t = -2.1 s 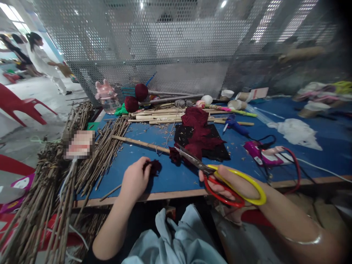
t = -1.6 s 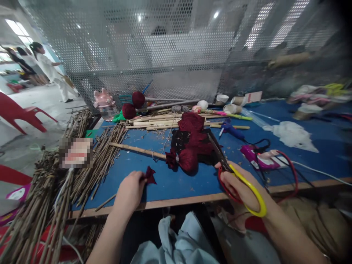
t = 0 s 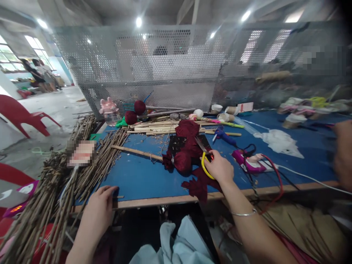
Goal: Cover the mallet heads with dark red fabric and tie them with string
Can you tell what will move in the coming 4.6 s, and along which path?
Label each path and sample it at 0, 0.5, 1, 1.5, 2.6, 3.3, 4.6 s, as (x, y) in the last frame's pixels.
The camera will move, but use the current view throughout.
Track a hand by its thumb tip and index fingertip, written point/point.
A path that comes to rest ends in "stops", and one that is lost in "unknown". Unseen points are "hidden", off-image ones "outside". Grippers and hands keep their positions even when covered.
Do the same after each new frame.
red and yellow scissors: (206, 157) (207, 156) (199, 149) stops
crumpled dark red fabric piece: (188, 130) (188, 130) (188, 130) (188, 130) (186, 127) (187, 143) (187, 143)
short thin twig: (118, 197) (118, 202) hidden hidden (203, 170) (203, 170) (200, 170)
left hand: (113, 191)/(119, 187) (114, 204)/(117, 201) (160, 222)/(163, 225) (192, 190)/(193, 191) (163, 150)/(165, 147) stops
right hand: (205, 158)/(210, 155) (203, 157)/(210, 154) (199, 149)/(201, 144) (192, 183)/(188, 185) (191, 130)/(196, 132) (207, 151)/(206, 151) (207, 171)/(201, 171)

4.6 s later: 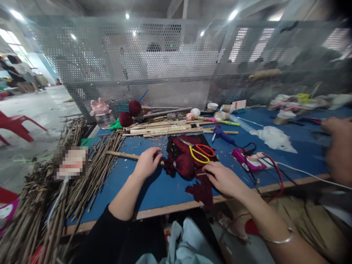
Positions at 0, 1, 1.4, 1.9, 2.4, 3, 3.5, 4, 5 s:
bamboo mallet with dark red head: (154, 160) (154, 160) (154, 160) (154, 160) (155, 162) (168, 132) (150, 149) (133, 132) (127, 160)
jagged dark red fabric piece: (202, 189) (202, 189) (202, 189) (207, 168) (213, 166) stops
short thin twig: (203, 174) (204, 173) (213, 167) (206, 161) (206, 218) (191, 229) stops
gray string: (164, 142) (164, 142) (164, 142) (164, 142) (164, 142) (164, 142) (164, 142) (194, 148) (184, 127)
left hand: (160, 155)/(162, 152) (162, 158)/(164, 154) (163, 158)/(164, 152) (163, 157)/(164, 153) (162, 165)/(165, 163) (177, 135)/(175, 146) (144, 131)/(146, 134) (121, 123)/(126, 124) (123, 131)/(126, 141)
right hand: (210, 174)/(204, 174) (209, 174)/(210, 176) (213, 171)/(217, 170) (207, 166)/(210, 165) (220, 215)/(211, 207) (199, 165)/(197, 157) (170, 179)/(160, 166) (199, 164)/(195, 163) (225, 140)/(226, 137)

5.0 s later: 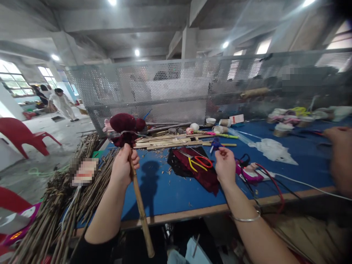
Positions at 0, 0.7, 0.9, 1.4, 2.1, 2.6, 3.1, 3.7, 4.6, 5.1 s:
bamboo mallet with dark red head: (132, 167) (150, 190) (158, 184) (153, 171) (151, 175) (154, 182) (151, 179) (152, 186) (148, 179) (151, 178)
gray string: (181, 140) (167, 171) (169, 164) (173, 152) (165, 163) (167, 160) (165, 166) (180, 149) (162, 161) (165, 165)
left hand: (130, 143)/(132, 151) (150, 170)/(150, 174) (146, 153)/(147, 153) (159, 145)/(160, 150) (154, 151)/(155, 158) (163, 156)/(162, 163) (153, 153)/(154, 162) (164, 162)/(163, 171) (154, 150)/(153, 155) (151, 148)/(154, 157)
right hand: (216, 150)/(218, 148) (161, 154)/(158, 142) (157, 151)/(157, 141) (162, 156)/(157, 160) (169, 152)/(170, 150) (168, 149)/(167, 151) (164, 164)/(160, 156) (166, 157)/(168, 157) (155, 147)/(158, 150) (158, 149)/(162, 145)

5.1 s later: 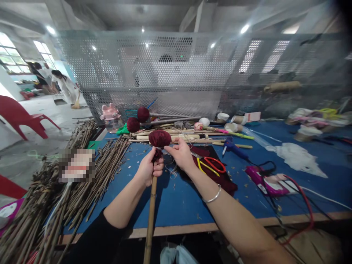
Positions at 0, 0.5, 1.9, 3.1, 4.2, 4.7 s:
bamboo mallet with dark red head: (154, 181) (163, 181) (155, 186) (154, 184) (145, 177) (150, 177)
left hand: (156, 145)/(159, 157) (149, 141)/(164, 148) (164, 154)/(168, 163) (166, 151)/(164, 159) (151, 145)/(153, 152) (159, 150)/(165, 156)
right hand: (165, 147)/(170, 142) (172, 149)/(174, 138) (168, 156)/(167, 142) (169, 153)/(169, 140) unknown

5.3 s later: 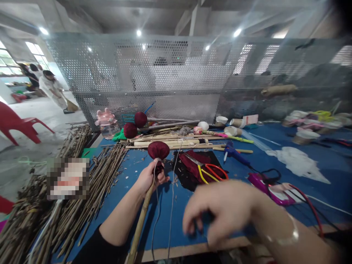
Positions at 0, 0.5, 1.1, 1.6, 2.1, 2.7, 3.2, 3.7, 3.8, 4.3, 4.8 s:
red and yellow scissors: (207, 171) (207, 171) (207, 171) (207, 171) (207, 171) (223, 178) (225, 180) (227, 182) stops
bamboo mallet with dark red head: (150, 191) (148, 188) (146, 188) (145, 193) (143, 192) (135, 189) (130, 187) (134, 181) (135, 181) (137, 186) (137, 193)
gray string: (172, 202) (177, 178) (184, 166) (186, 192) (163, 204) (186, 204) (186, 204) (186, 203) (186, 204) (181, 217) (182, 220)
left hand: (158, 159)/(164, 167) (156, 157)/(162, 166) (155, 157)/(161, 167) (155, 158)/(160, 165) (153, 157)/(158, 165) (137, 151)/(141, 156) (134, 152)/(138, 160) (137, 150)/(143, 158) (137, 150)/(144, 159) (142, 151)/(147, 159) (143, 152)/(146, 159)
right hand: (199, 224)/(188, 222) (180, 131)/(181, 134) (189, 81)/(187, 87) (252, 17)/(231, 47) (172, 204)/(172, 203) (226, 180)/(221, 172) (182, 128)/(179, 130) (180, 103)/(179, 101) (181, 94)/(180, 93) outside (248, 161)/(247, 177)

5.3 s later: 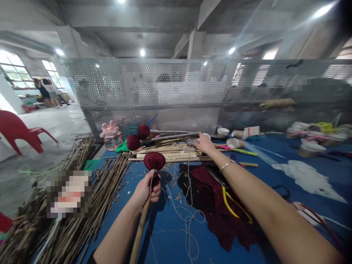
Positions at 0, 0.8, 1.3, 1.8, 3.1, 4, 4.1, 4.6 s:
bamboo mallet with dark red head: (147, 202) (147, 206) (144, 216) (149, 218) (154, 206) (163, 208) (161, 210) (162, 215)
gray string: (188, 216) (188, 217) (190, 243) (194, 234) (202, 230) (207, 236) stops
left hand: (154, 169)/(159, 178) (155, 170)/(161, 180) (155, 172)/(162, 182) (160, 174)/(161, 184) (167, 171)/(166, 182) (170, 158)/(169, 172) (176, 163)/(179, 178) (172, 173)/(172, 183)
right hand: (194, 144)/(197, 138) (170, 156)/(167, 150) (163, 207)/(160, 206) (180, 166)/(174, 168) (174, 170)/(179, 173) (173, 173)/(173, 158) (174, 172)/(174, 158) (172, 173)/(175, 162)

